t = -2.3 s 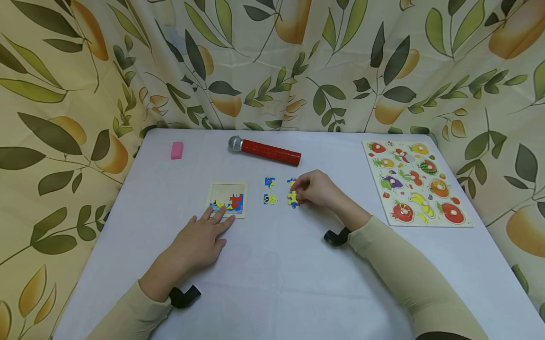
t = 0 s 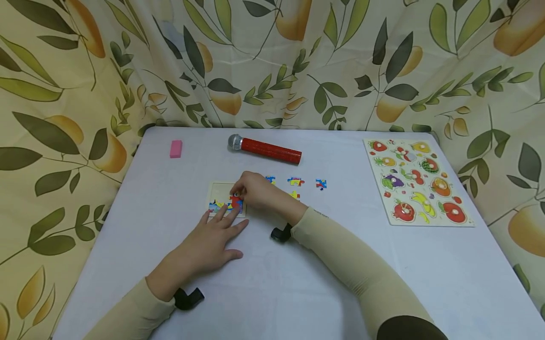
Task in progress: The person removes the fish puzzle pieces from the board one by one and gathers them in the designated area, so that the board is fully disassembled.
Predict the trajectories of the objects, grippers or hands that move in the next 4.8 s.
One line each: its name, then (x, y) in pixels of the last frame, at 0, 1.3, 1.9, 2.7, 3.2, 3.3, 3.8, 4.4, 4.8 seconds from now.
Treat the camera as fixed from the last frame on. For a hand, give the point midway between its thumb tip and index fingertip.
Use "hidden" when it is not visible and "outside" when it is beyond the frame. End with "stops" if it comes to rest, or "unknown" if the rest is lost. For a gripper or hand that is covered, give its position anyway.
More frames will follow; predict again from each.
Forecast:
red and blue jigsaw piece: (236, 199) (235, 199) (239, 195) (293, 189) (319, 198) (320, 199) stops
right hand: (245, 195) (245, 196) (249, 192) (302, 188) (328, 195) (329, 196) (331, 199) (332, 199) (331, 195)

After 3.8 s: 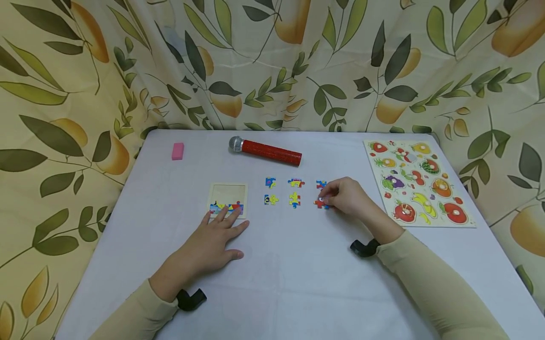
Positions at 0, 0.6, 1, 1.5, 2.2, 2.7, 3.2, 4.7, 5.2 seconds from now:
light blue corner jigsaw piece: (215, 209) (215, 209) (215, 209) (215, 209) (215, 209) (215, 209) (216, 208) (219, 204) (249, 195)
right hand: (331, 200) (332, 200) (331, 196) (301, 198) (235, 196) (228, 200) (228, 203) (232, 198) (261, 192)

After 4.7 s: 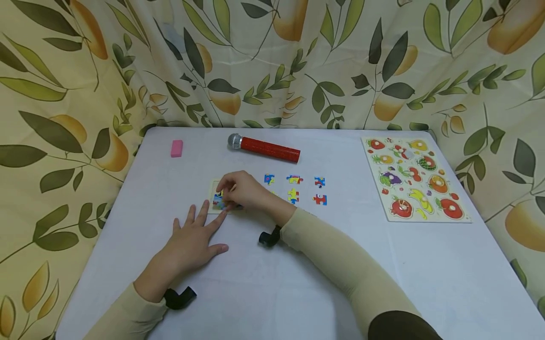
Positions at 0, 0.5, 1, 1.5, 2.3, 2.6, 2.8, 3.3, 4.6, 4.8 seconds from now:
light blue corner jigsaw piece: (218, 200) (248, 192) (265, 212) (268, 217) stops
yellow and blue jigsaw piece: (225, 204) (225, 204) (225, 204) (225, 204) (225, 204) (225, 204) (225, 203) (225, 204) (255, 192) (269, 198)
right hand: (232, 195) (260, 188) (279, 205) (280, 212) (245, 196) (236, 198) (236, 202) (236, 204) (267, 189) (283, 194)

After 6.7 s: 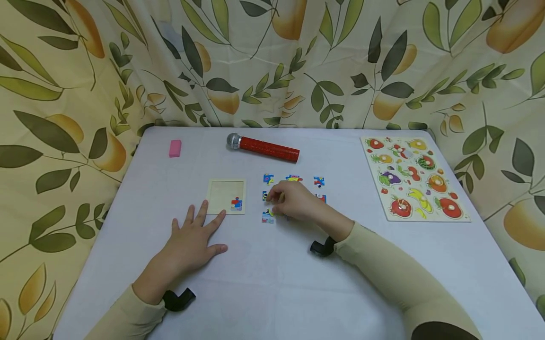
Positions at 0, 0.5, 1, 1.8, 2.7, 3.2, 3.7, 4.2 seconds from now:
blue and red corner jigsaw piece: (237, 203) (237, 203) (237, 204) (237, 202) (235, 202) (238, 202) (261, 196) (291, 200)
right hand: (279, 206) (247, 203) (243, 207) (244, 206) (242, 203) (246, 202) (270, 197) (299, 200)

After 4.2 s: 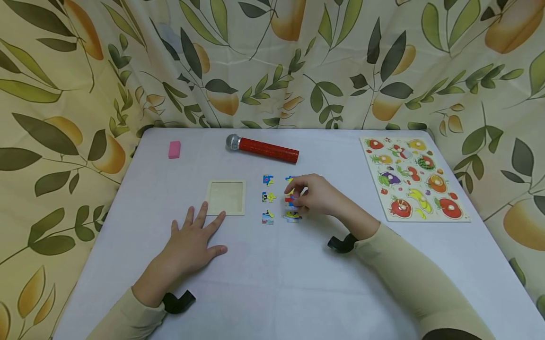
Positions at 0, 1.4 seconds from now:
blue and red corner jigsaw piece: (291, 201) (319, 217)
right hand: (299, 201) (327, 216)

